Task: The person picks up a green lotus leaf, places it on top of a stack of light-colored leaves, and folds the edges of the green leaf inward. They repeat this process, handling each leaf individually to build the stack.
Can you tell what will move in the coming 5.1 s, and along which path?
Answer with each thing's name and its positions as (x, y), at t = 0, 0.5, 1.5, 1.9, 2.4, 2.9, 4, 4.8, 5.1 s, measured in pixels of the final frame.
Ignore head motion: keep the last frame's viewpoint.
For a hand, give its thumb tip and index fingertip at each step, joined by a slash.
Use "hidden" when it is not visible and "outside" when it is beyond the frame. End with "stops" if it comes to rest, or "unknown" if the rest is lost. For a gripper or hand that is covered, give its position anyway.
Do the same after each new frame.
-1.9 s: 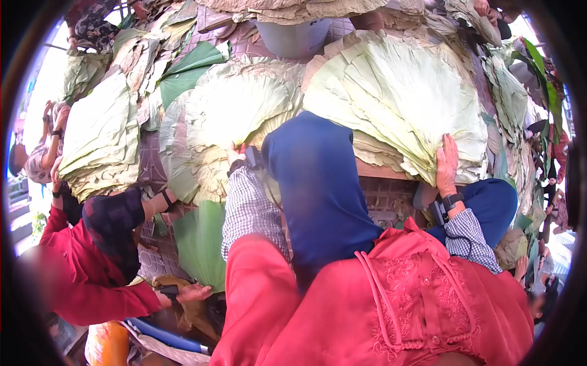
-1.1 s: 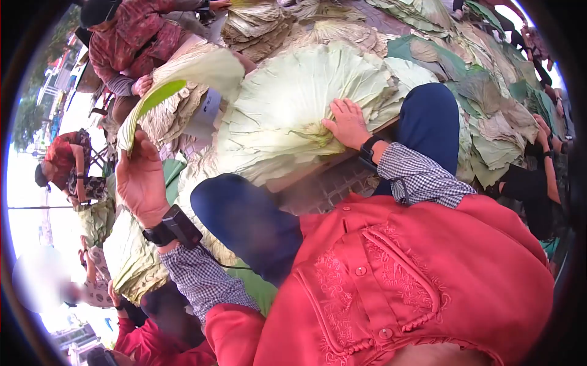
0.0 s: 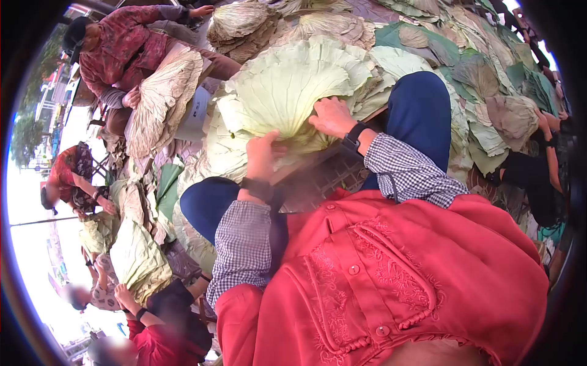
pale yellowish lotus leaf: hidden hidden hidden (198, 197) (219, 189) (205, 181) (171, 48) (275, 92) (271, 94)
left hand: (277, 130)/(277, 136) (275, 127)/(278, 131) (143, 174)/(161, 154) (200, 223)/(208, 219) (231, 207)/(242, 206) (213, 195)/(219, 194) (106, 103)/(115, 75) (266, 137)/(268, 135) (230, 142)/(235, 139)
right hand: (313, 118)/(320, 113) (290, 128)/(288, 114) (296, 121)/(296, 105) (299, 120)/(294, 109) (297, 120)/(292, 110) (298, 120)/(293, 110) (285, 116)/(278, 102) (293, 124)/(292, 107) (293, 125)/(294, 111)

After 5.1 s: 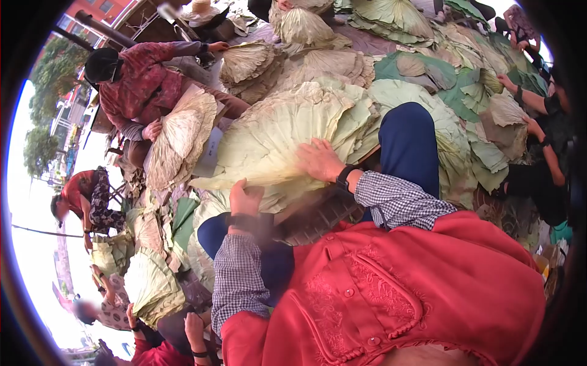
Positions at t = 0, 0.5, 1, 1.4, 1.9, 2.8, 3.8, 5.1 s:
pale yellowish lotus leaf: (280, 135) (281, 148) (281, 148) (281, 148) (281, 148) (281, 148) (281, 148) hidden
pale green lotus leaf: hidden (212, 229) (212, 229) (213, 220) (217, 216) (223, 235) (218, 233) (276, 142)
left hand: (243, 181)/(247, 178) (173, 236)/(178, 230) (237, 258)/(243, 255) (233, 231)/(227, 230) (245, 234)/(236, 231) (257, 247)/(249, 247) (242, 255)/(239, 258) (226, 173)/(223, 165)
right hand: (299, 165)/(299, 152) (306, 158)/(307, 144) (311, 154)/(305, 144) (308, 156)/(303, 145) (307, 156)/(302, 145) (309, 156)/(305, 145) (307, 158)/(306, 144) (293, 164)/(293, 147)

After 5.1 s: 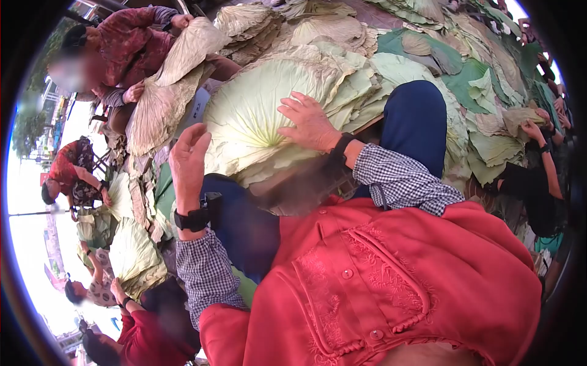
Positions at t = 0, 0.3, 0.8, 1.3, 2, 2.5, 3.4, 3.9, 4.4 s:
pale green lotus leaf: hidden (194, 205) (194, 205) (196, 203) (146, 135) (260, 73) (269, 105) stops
pale green ribbed lotus leaf: hidden hidden hidden hidden hidden hidden hidden (194, 202) (204, 190)
left hand: (206, 137)/(204, 128) (162, 211)/(165, 206) (237, 229)/(245, 229) (225, 213)/(230, 212) (116, 168)/(119, 149) (239, 134)/(247, 128) (236, 143)/(245, 146) (197, 230)/(201, 227) (210, 216)/(218, 216)
right hand: (283, 130)/(284, 111) (290, 130)/(288, 114) (291, 127)/(284, 117) (292, 127)/(286, 116) (291, 129)/(290, 115) (305, 87)/(298, 87) (295, 129)/(293, 113) stops

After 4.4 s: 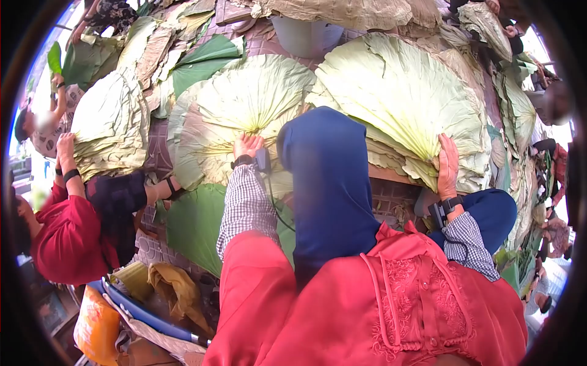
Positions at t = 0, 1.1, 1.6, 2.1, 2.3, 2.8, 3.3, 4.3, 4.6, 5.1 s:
pale green ribbed lotus leaf: (255, 99) (255, 79) (451, 9) (429, 104) (430, 104) (424, 103) (402, 98) stops
pinkish-brown and green lotus leaf: hidden hidden hidden hidden hidden hidden (278, 123) (242, 109) (254, 88) outside
left hand: (242, 131)/(246, 135) (211, 82)/(218, 76) (504, 68)/(510, 61) (436, 136)/(432, 133) (442, 139)/(438, 136) (471, 158)/(464, 160) (215, 104)/(230, 97) (225, 139)/(232, 143) (211, 109)/(215, 107) outside
right hand: (442, 152)/(441, 137) (443, 154)/(445, 139) (442, 156)/(446, 142) (448, 171)/(447, 170) (453, 172)/(453, 172) (462, 161)/(468, 147) (447, 149)/(453, 136) (445, 147)/(445, 133) (446, 148)/(446, 134) (448, 147)/(456, 135)

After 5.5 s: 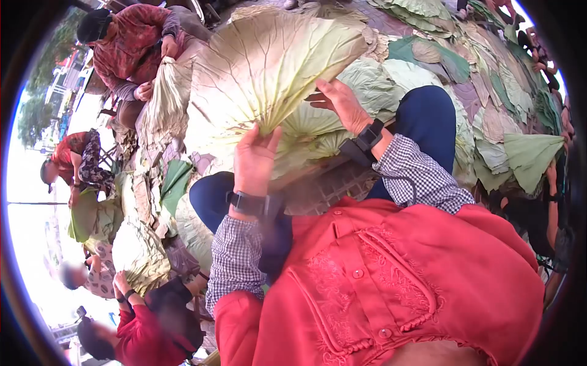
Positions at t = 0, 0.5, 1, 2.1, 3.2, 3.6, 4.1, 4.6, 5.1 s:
pinkish-brown and green lotus leaf: (271, 73) (284, 106) (285, 107) (282, 114) stops
pale green lotus leaf with tan edge: hidden hidden hidden (209, 205) (227, 187) (227, 186) (218, 183) (179, 154) (266, 87)
left hand: (252, 127)/(256, 124) (264, 134)/(275, 139) (296, 147)/(290, 138) (208, 225)/(215, 222) (232, 205)/(228, 213) (241, 198)/(231, 195) (209, 209)/(209, 207) (156, 163)/(159, 158) (241, 113)/(243, 108)
right hand: (318, 82)/(311, 83) (321, 95)/(329, 99) (304, 133)/(303, 112) (313, 116)/(312, 104) (311, 117)/(307, 106) (311, 118)/(307, 106) (312, 119)/(310, 106) (296, 112)/(286, 87) (306, 93)/(297, 81)

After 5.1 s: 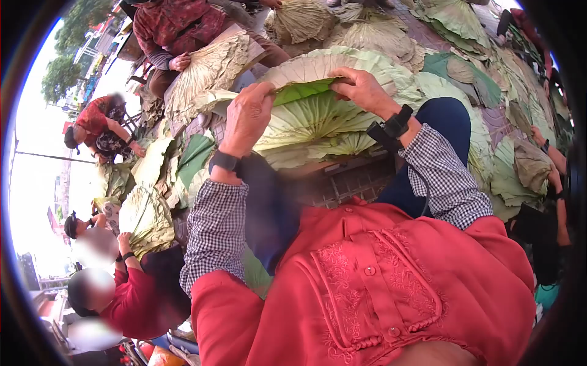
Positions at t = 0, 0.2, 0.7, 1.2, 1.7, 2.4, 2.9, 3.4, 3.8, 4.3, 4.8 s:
pale green lotus leaf with tan edge: (298, 78) (293, 77) (314, 96) (318, 98) (317, 96) (313, 102) stops
ragged cream and green lotus leaf: (204, 196) (204, 196) (204, 196) (204, 196) (204, 196) (204, 196) (221, 201) (213, 194) (183, 155) (235, 78) (288, 64)
left hand: (270, 97)/(272, 92) (255, 95)/(260, 86) (290, 130)/(292, 124) (307, 139)/(303, 123) (298, 126)/(292, 112) (223, 211)/(229, 211) (242, 204)/(249, 202) (218, 205)/(223, 202) (146, 180)/(152, 167) (147, 104)/(175, 66) (203, 88)/(208, 81)
right hand: (334, 89)/(328, 76) (337, 84)/(328, 67) (358, 107)/(356, 97) (332, 122)/(331, 102) (334, 126)/(334, 110) (337, 115)/(338, 101) (338, 114)/(335, 102) (337, 115)/(335, 102) (337, 114)/(338, 98) (301, 118)/(299, 91) (374, 62)/(359, 48)

